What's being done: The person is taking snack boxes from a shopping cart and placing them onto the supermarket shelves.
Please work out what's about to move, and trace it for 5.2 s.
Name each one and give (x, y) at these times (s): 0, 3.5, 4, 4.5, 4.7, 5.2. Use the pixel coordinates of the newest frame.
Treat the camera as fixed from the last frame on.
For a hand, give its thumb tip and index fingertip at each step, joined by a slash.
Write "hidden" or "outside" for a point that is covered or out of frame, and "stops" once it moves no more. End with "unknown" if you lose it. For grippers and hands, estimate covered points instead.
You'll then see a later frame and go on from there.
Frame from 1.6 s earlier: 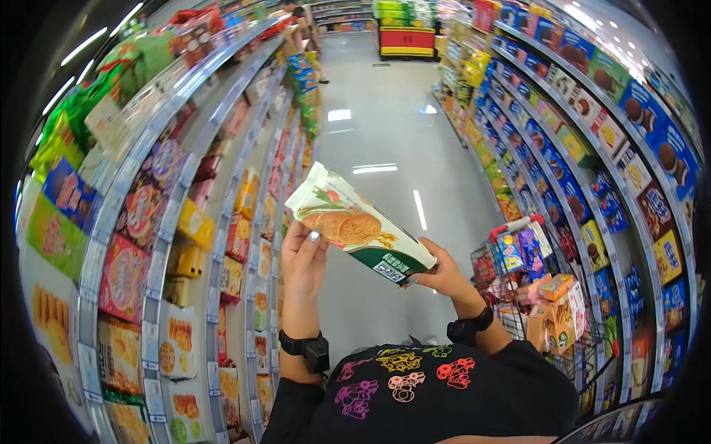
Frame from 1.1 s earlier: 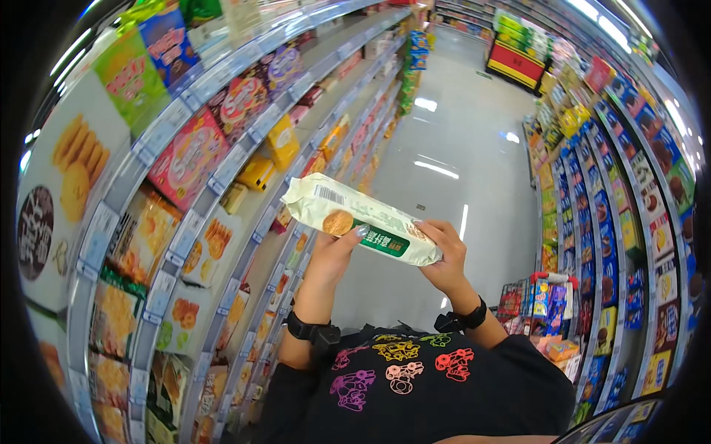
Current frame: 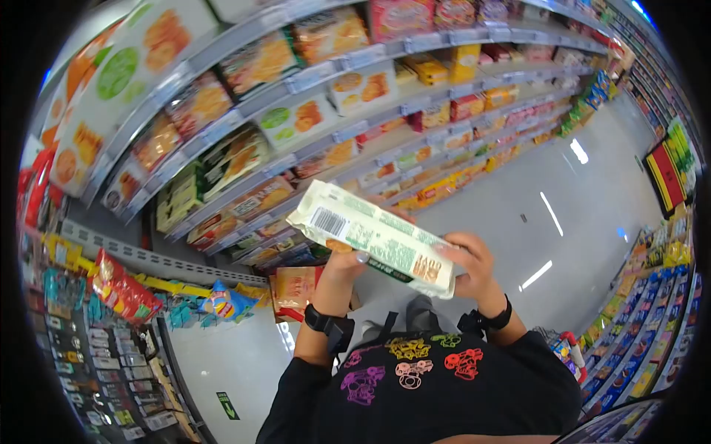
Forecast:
green and white vegetable biscuit pack: (372, 239) (230, 335) (236, 330) (239, 328) (246, 323) (262, 315)
right hand: (428, 273)/(439, 249) (278, 340)/(245, 339) (284, 340)/(252, 339) (286, 343)/(253, 322) (287, 343)/(257, 318) (290, 332)/(285, 294)

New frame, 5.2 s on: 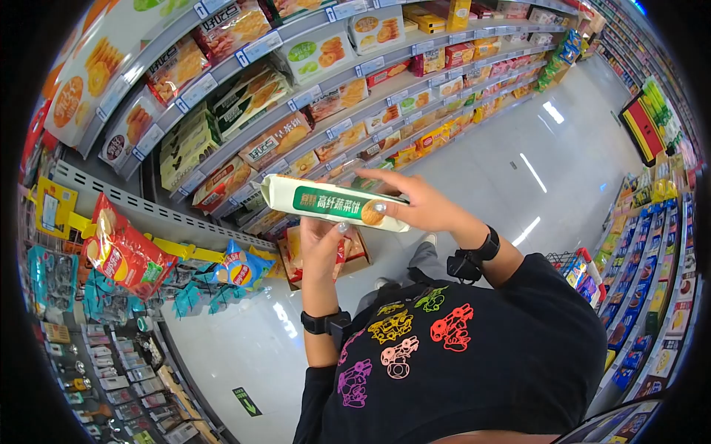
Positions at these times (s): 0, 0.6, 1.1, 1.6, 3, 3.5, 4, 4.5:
green and white vegetable biscuit pack: (336, 204) (341, 197) (321, 192) (268, 149) (236, 116) (291, 102) (267, 115) (251, 109)
left hand: (343, 223)/(324, 186) (329, 220)/(313, 194) (306, 211)/(292, 195) (242, 167)/(237, 161) (224, 125)/(214, 125) (271, 112)/(238, 105) (238, 139)/(236, 137) (217, 112)/(211, 114)
right hand: (378, 210)/(363, 173) (381, 185)/(363, 196) (354, 176)/(339, 190) (301, 138)/(279, 101) (264, 94)/(248, 74) (268, 105)/(254, 86) (285, 80)/(277, 65) (282, 70)/(282, 68)

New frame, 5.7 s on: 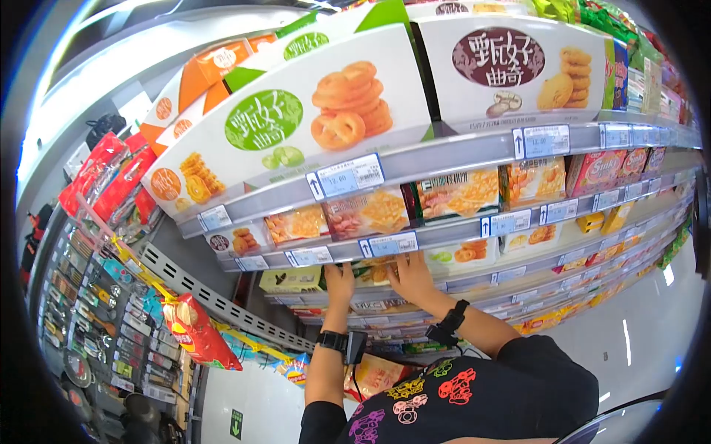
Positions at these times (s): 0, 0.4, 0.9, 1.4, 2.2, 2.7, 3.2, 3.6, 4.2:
green and white vegetable biscuit pack: (372, 272) (369, 268) (371, 249) stops
left hand: (345, 259)/(331, 251) (352, 271)/(330, 262) (347, 348)/(337, 335) (364, 439)/(370, 439) (427, 415)/(430, 416) (441, 413)/(439, 414) (315, 349)/(312, 339) (293, 316)/(281, 306) (297, 280)/(284, 267)
right hand: (392, 270)/(399, 249) (393, 273)/(391, 258) (425, 325)/(422, 318) (507, 399)/(507, 403) (543, 427)/(536, 427) (531, 390)/(527, 393) (320, 316)/(309, 308) (306, 251)/(296, 238) (318, 247)/(311, 231)

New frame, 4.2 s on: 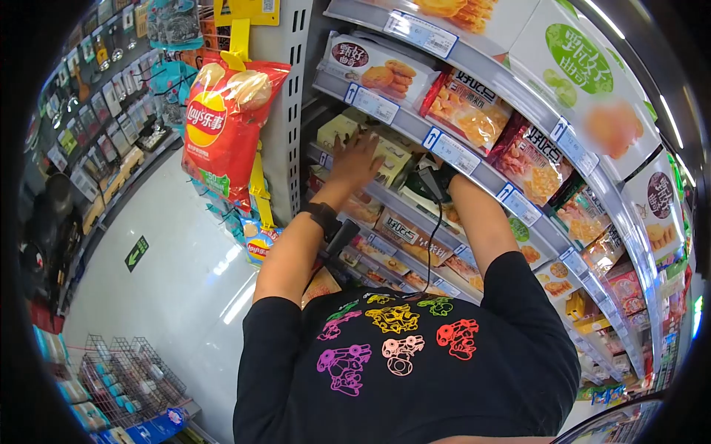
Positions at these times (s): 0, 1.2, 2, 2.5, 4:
green and white vegetable biscuit pack: (457, 189) (457, 189) (457, 189) (449, 206) (454, 193)
left hand: (380, 158)/(375, 135) (370, 152)/(357, 121) (381, 178)/(361, 150) (438, 209)/(451, 187) (447, 193)/(456, 174)
right hand: (416, 147)/(420, 128) (399, 160)/(402, 144) (394, 177)/(409, 148) (466, 189)/(474, 181) (470, 166)/(477, 154)

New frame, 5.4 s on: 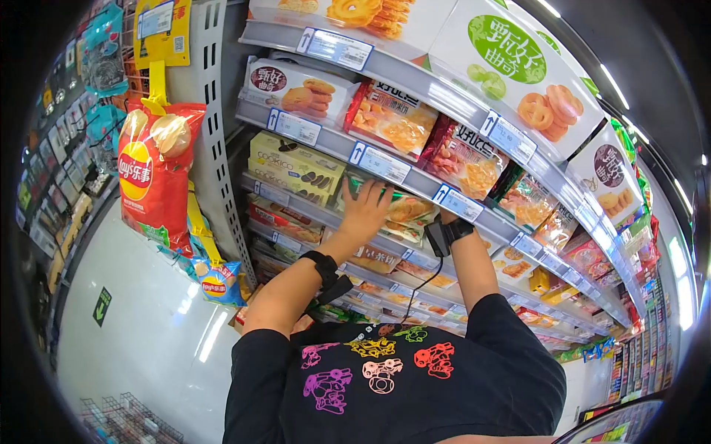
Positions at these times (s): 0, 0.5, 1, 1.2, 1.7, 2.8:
right hand: (409, 178)/(412, 167) (404, 223)/(411, 200) (400, 222)/(420, 201) (402, 223)/(425, 204) (406, 224)/(426, 207) (419, 222)/(429, 209)

